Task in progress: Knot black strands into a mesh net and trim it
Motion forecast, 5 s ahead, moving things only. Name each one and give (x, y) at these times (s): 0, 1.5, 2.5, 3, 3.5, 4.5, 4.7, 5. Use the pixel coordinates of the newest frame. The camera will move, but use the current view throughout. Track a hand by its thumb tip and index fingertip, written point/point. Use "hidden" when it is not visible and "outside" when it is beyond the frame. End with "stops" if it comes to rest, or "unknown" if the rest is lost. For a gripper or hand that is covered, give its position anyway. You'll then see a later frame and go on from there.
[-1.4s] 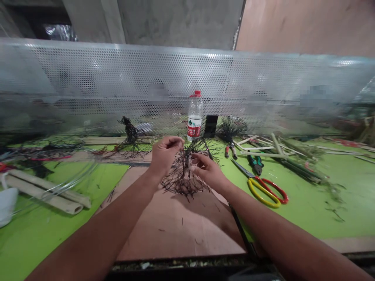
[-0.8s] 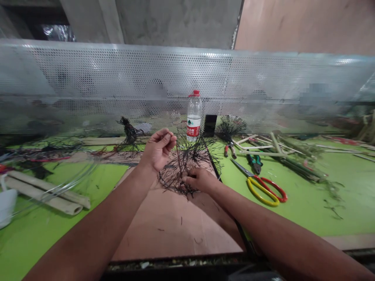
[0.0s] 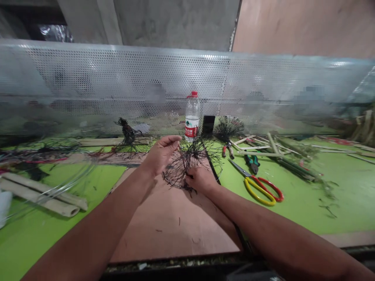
black strand mesh net: (187, 166) (190, 170) (195, 173) (196, 172) (194, 171) (193, 173) (194, 173) (191, 172)
left hand: (179, 145)/(179, 139) (171, 163)/(167, 166) (193, 164)/(187, 170) (194, 166)/(189, 170) (194, 169)/(192, 170) (195, 171)/(191, 174) (198, 174)/(196, 175) (186, 154)/(185, 157)
right hand: (188, 178)/(190, 179) (203, 185)/(205, 190) (201, 164)/(193, 157) (198, 163)/(192, 155) (200, 153)/(204, 150) (197, 154)/(198, 166) (194, 156)/(200, 166) (196, 156)/(198, 162)

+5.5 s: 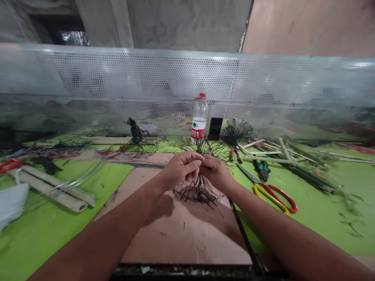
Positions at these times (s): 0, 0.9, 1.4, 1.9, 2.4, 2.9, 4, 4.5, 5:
black strand mesh net: (199, 181) (198, 175) (202, 169) (200, 168) (194, 177) stops
left hand: (202, 163)/(204, 161) (204, 163)/(197, 172) (200, 160)/(202, 167) (195, 155)/(193, 162) (195, 160)/(192, 164) (193, 158)/(195, 161) (195, 166)/(200, 161) (193, 168)/(200, 161) (196, 169)/(202, 164)
right hand: (198, 167)/(196, 172) (197, 190)/(194, 192) (183, 216)/(181, 219) (186, 220)/(178, 222) (206, 166)/(201, 168) (203, 159)/(202, 158) stops

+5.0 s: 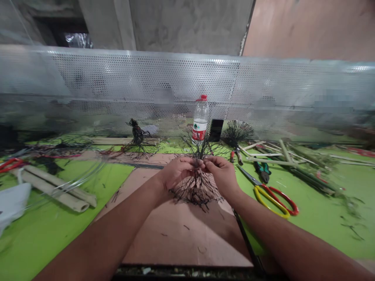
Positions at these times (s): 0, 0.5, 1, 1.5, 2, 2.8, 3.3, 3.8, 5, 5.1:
left hand: (197, 170)/(203, 166) (188, 163)/(195, 161) (190, 155)/(189, 149) (192, 162)/(200, 156) (189, 159)/(198, 150) (186, 153)/(187, 145) (191, 158)/(192, 150) (199, 169)/(203, 160) (189, 153)/(186, 140) (188, 153)/(186, 140)
right hand: (205, 162)/(204, 161) (207, 162)/(206, 158) (202, 163)/(202, 160) (200, 166)/(201, 172) (199, 166)/(201, 172) (200, 165)/(203, 172) (201, 165)/(203, 171) (200, 164)/(202, 171) (204, 161)/(204, 168) (203, 161)/(205, 168)

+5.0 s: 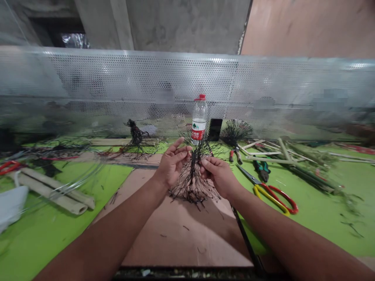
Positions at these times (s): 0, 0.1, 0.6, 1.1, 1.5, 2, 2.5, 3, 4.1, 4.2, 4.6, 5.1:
black strand mesh net: (194, 175) (194, 175) (196, 178) (191, 175) (188, 173) (190, 172) (191, 171) (190, 171) (197, 175) (199, 176) (200, 179) (202, 175)
left hand: (188, 153)/(185, 140) (187, 153)/(184, 140) (199, 164)/(200, 149) (192, 153)/(190, 142) (176, 143)/(177, 134) (179, 140)/(177, 133) (167, 136)/(164, 131) (161, 133)/(156, 125) (189, 173)/(191, 167) (192, 177)/(194, 172) (201, 173)/(202, 172) (209, 185)/(214, 180)
right hand: (203, 161)/(203, 167) (202, 161)/(204, 167) (202, 162)/(203, 169) (196, 167)/(198, 161) (189, 186)/(196, 179) (188, 183)/(194, 183) (192, 183)/(198, 187) (191, 182)/(196, 187) (204, 156)/(205, 144) (205, 155)/(207, 151) (193, 173)/(191, 167) (199, 163)/(198, 163)

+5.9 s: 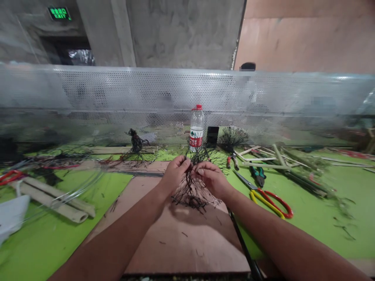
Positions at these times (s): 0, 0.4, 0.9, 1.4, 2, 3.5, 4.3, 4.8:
black strand mesh net: (192, 180) (190, 189) (189, 191) (191, 191) (191, 191) (192, 190) (192, 190) (191, 185)
left hand: (192, 161)/(190, 166) (193, 164)/(190, 169) (191, 166)/(189, 168) (191, 171)/(193, 168) (191, 165)/(192, 170) (195, 173)/(195, 176) (195, 172)/(200, 175) (186, 166)/(192, 167)
right hand: (199, 171)/(199, 171) (206, 177)/(203, 174) (197, 173)/(197, 173) (201, 168)/(198, 168) (200, 168)/(195, 164) (201, 166)/(200, 167) (203, 164)/(203, 164) (202, 167)/(199, 168)

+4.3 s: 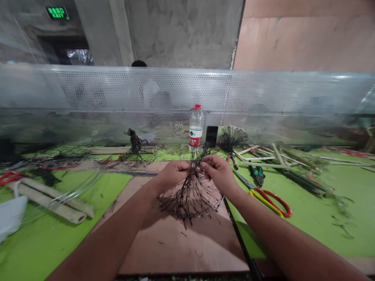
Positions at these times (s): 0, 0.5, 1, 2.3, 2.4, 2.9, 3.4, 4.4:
left hand: (193, 172)/(199, 175) (185, 166)/(191, 167) (185, 163)/(188, 162) (188, 161)/(188, 160) (187, 162)/(190, 161) (193, 166)/(192, 159) (195, 166)/(194, 158) (197, 167)/(198, 168)
right hand: (201, 164)/(202, 164) (201, 167)/(198, 167) (201, 166)/(197, 166) (200, 168)/(197, 165) (199, 168)/(197, 165) (197, 171)/(195, 167) (199, 169)/(192, 169) (200, 169)/(196, 176)

